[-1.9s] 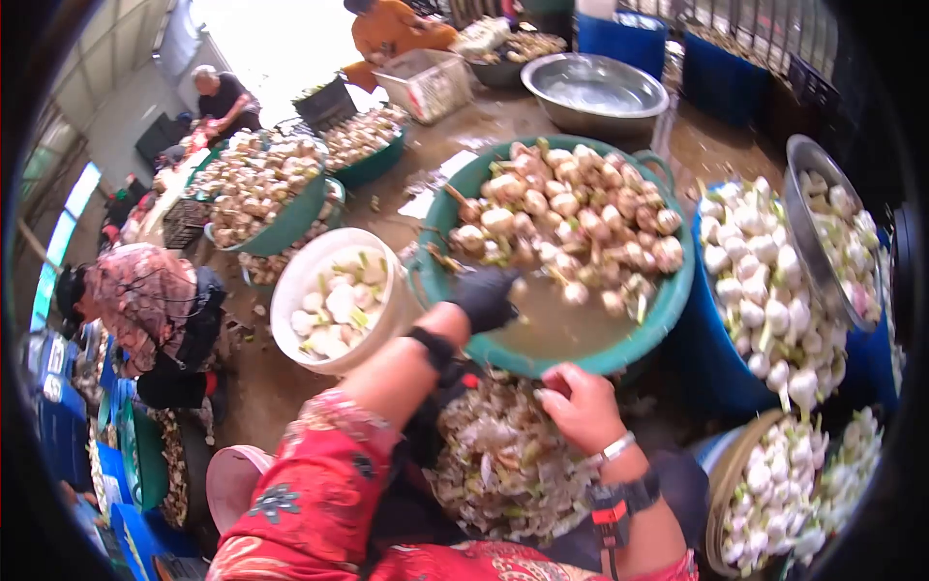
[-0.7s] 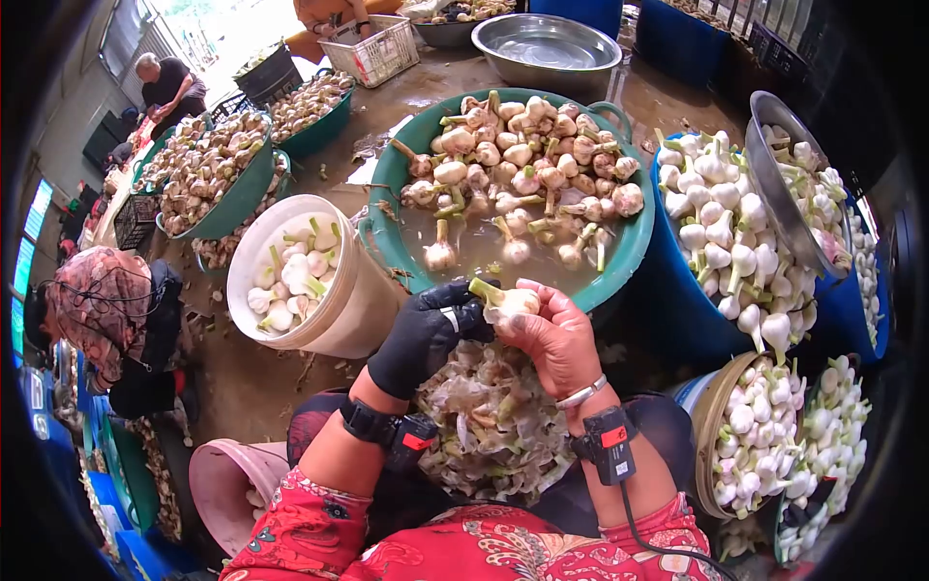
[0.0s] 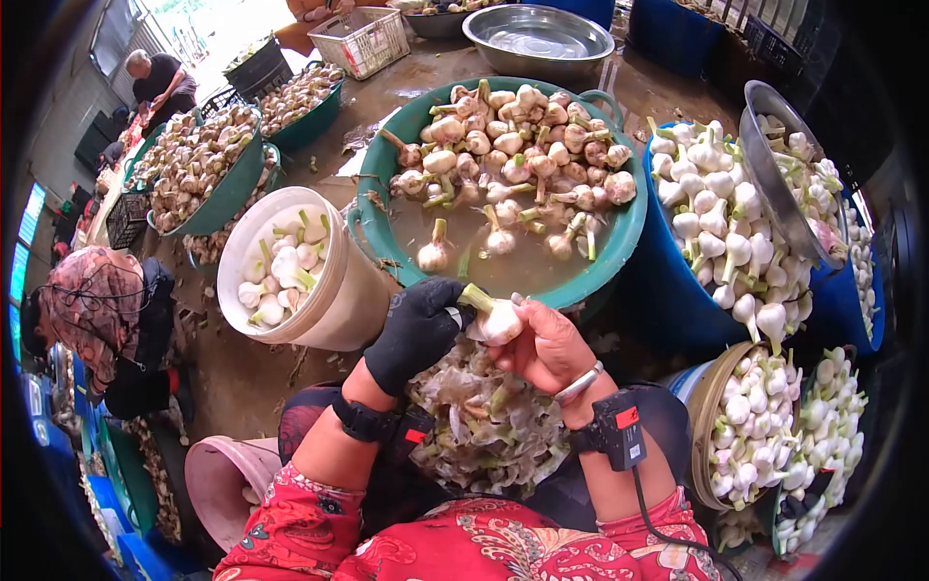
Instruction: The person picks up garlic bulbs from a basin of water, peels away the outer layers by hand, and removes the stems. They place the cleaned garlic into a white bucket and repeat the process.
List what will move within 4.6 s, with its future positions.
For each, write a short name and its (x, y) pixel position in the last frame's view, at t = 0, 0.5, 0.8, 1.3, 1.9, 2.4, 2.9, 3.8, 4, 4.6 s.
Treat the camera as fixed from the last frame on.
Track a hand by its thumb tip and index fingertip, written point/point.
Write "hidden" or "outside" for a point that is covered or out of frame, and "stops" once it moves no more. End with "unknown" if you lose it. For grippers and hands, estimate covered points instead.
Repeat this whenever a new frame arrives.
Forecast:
garlic bulb with green stem: (498, 321) (512, 303) (520, 315) (516, 295) (449, 270) (497, 291) (334, 228) hidden hidden hidden
garlic bulb with thick stem: (433, 257) (433, 257) (433, 257) (433, 257) (433, 257) (433, 257) (433, 257) (507, 274) (504, 304) (510, 300)
left hand: (464, 310)/(473, 297) (486, 311)/(494, 280) (486, 325)/(494, 307) (479, 316)/(484, 274) (417, 268)/(433, 261) (480, 298)/(480, 287) (320, 247)/(321, 228) (479, 253)/(480, 255) (467, 276)/(474, 281) (470, 282)/(481, 280)
right hand: (519, 298)/(493, 304) (499, 311)/(513, 272) (535, 287)/(507, 303) (514, 307)/(515, 276) (529, 334)/(513, 312) (509, 308)/(511, 319) (511, 345)/(512, 357) (486, 324)/(522, 256) (481, 323)/(500, 273) (508, 301)/(509, 274)

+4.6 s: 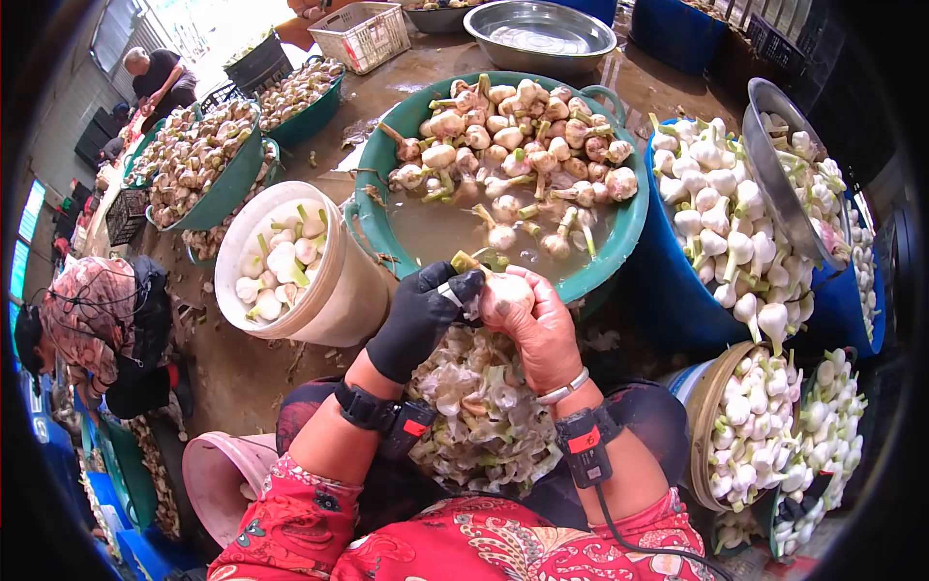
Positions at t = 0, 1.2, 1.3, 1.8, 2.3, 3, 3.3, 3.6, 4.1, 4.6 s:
garlic bulb with thick stem: (507, 298) (513, 302) (514, 299) (514, 317) (526, 291) (521, 312) (508, 314) (442, 270) (492, 275) (285, 224)
left hand: (467, 278)/(479, 277) (482, 299)/(487, 282) (485, 296)/(491, 283) (471, 309)/(481, 290) (486, 309)/(493, 272) (469, 339)/(474, 317) (483, 309)/(490, 284) (418, 256)/(447, 249) (455, 274)/(468, 263) (263, 244)/(264, 221)
right hand: (506, 298)/(507, 270) (541, 282)/(506, 285) (538, 284)/(509, 276) (548, 289)/(494, 315) (561, 276)/(514, 282) (539, 298)/(501, 295) (535, 283)/(512, 275) (589, 295)/(575, 263) (537, 297)/(547, 292) (496, 384)/(490, 381)

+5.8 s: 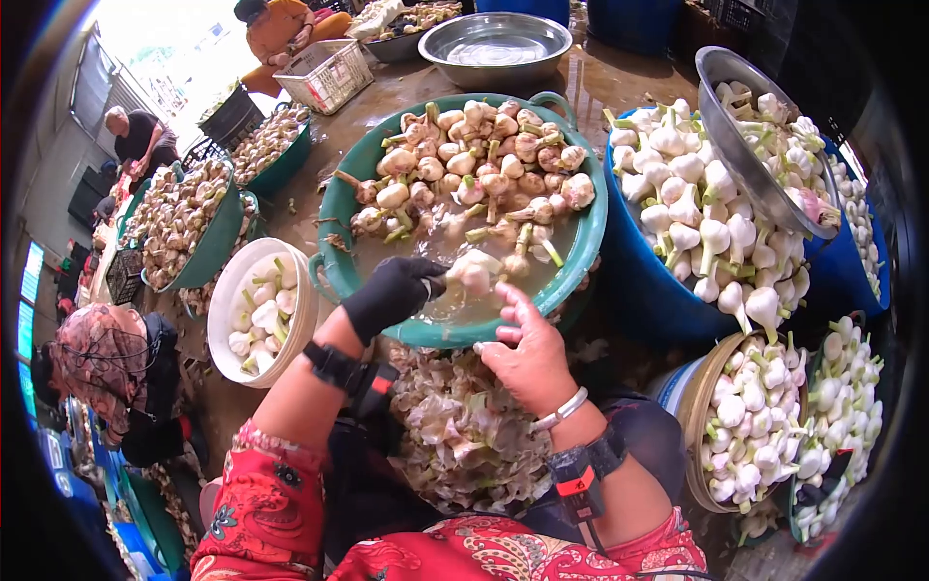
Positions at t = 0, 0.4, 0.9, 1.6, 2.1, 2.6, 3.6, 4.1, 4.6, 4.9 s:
garlic bulb with green stem: (475, 272) (424, 348) (435, 346) (433, 357) (439, 350) (435, 348) (400, 347) hidden hidden hidden
brownish garlic bulb with green stem: hidden hidden (426, 270) (426, 270) (426, 270) (426, 270) (426, 270) (426, 270) (455, 272) (427, 329)
left hand: (440, 290)/(442, 282) (388, 349)/(398, 330) (408, 334)/(423, 312) (414, 355)/(422, 330) (389, 349)/(402, 318) (420, 363)/(412, 352) (379, 334)/(392, 316) (258, 294)/(253, 274) (450, 285)/(444, 265) (410, 333)/(420, 315)
right hand: (485, 338)/(491, 301) (466, 375)/(458, 343) (426, 366)/(440, 317) (448, 338)/(437, 328) (443, 350)/(441, 323) (439, 371)/(448, 306) (440, 400)/(446, 391) (485, 314)/(475, 319) (498, 303)/(493, 298) (449, 355)/(457, 276)

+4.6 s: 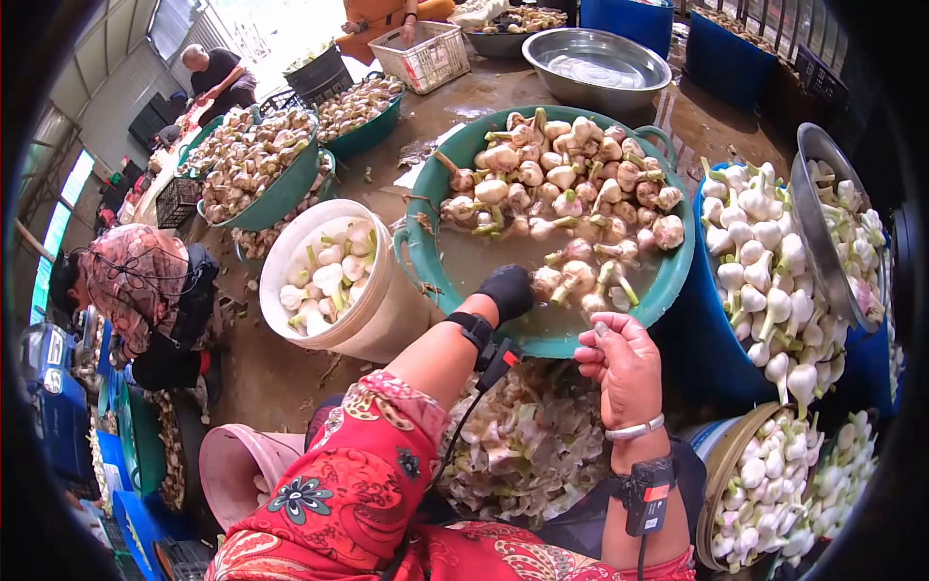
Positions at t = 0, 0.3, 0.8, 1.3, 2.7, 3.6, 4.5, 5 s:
brownish garlic bulb with green stem: (546, 282) (540, 336) (520, 347) (532, 351) (530, 367) (507, 356) hidden hidden
pinkish garlic bulb with green stem: hidden hidden (551, 276) (551, 276) (551, 276) (551, 276) (564, 259) (582, 296)
left hand: (533, 292)/(530, 272) (507, 334)/(518, 318) (491, 325)/(505, 316) (505, 334)/(517, 322) (496, 365)/(508, 350) (488, 329)/(505, 319) (552, 291)/(547, 267) (529, 296)/(541, 284)
right hand: (599, 324)/(594, 318) (541, 364)/(568, 289) (517, 360)/(534, 317) (517, 359)/(544, 314) (531, 366)/(532, 339) (558, 342)/(561, 327) (624, 324)/(619, 318) (563, 353)/(596, 293)

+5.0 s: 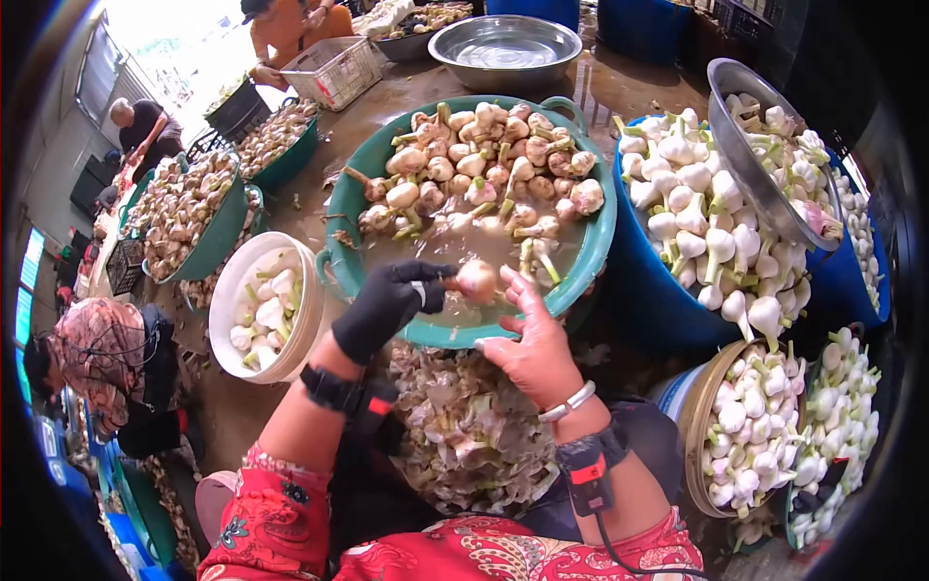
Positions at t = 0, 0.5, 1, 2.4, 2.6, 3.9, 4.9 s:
pinkish garlic bulb with green stem: (476, 280) (420, 349) (434, 349) (434, 353) (433, 356) (397, 354) (366, 363)
left hand: (439, 290)/(451, 276) (416, 329)/(431, 315) (428, 335)/(439, 321) (423, 341)/(433, 315) (427, 347)/(438, 328) (397, 329)/(408, 314) (370, 320)/(378, 311)
right hand: (482, 340)/(505, 274) (430, 364)/(447, 309) (448, 342)/(460, 305) (461, 335)/(459, 318) (463, 335)/(451, 328) (448, 358)/(455, 344) (432, 375)/(436, 366)

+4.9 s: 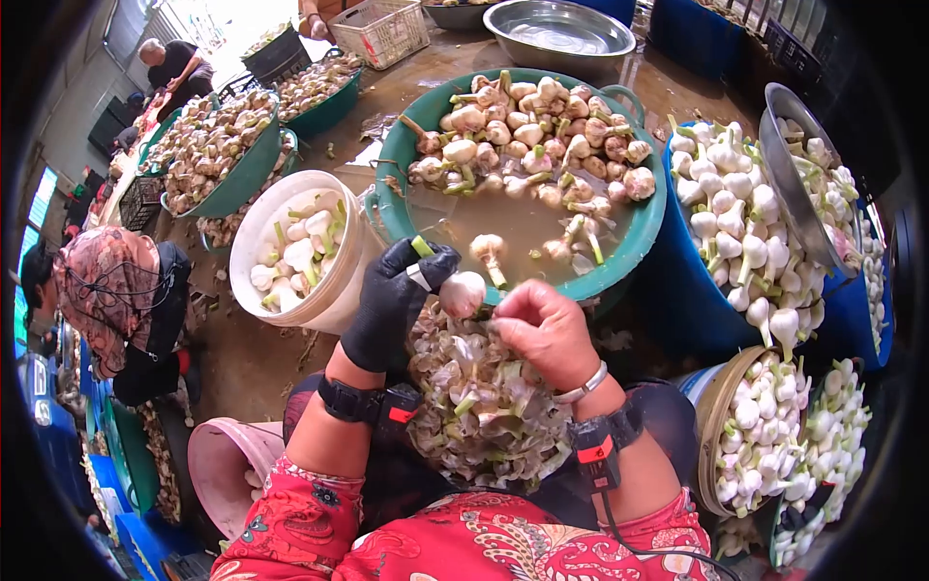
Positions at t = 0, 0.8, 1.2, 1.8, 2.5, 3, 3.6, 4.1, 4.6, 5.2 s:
pinkish garlic bulb with green stem: (463, 293) (480, 292) (479, 300) (483, 326) (495, 333) (473, 285) (514, 288) (512, 277) (429, 244) hidden
left hand: (442, 260)/(448, 253) (463, 266)/(463, 265) (457, 269)/(459, 270) (486, 298)/(482, 290) (486, 292)/(487, 290) (441, 268)/(453, 263) (519, 326)/(517, 305) (500, 307)/(495, 286) (392, 256)/(397, 240) (486, 272)/(497, 268)
right hand: (496, 326)/(502, 316) (508, 339)/(514, 337) (503, 312)/(506, 305) (507, 331)/(512, 331) (523, 315)/(527, 315) (528, 303)/(526, 295) (540, 295)/(535, 297) (533, 290)/(531, 285) (523, 315)/(522, 316) (556, 287)/(558, 273)

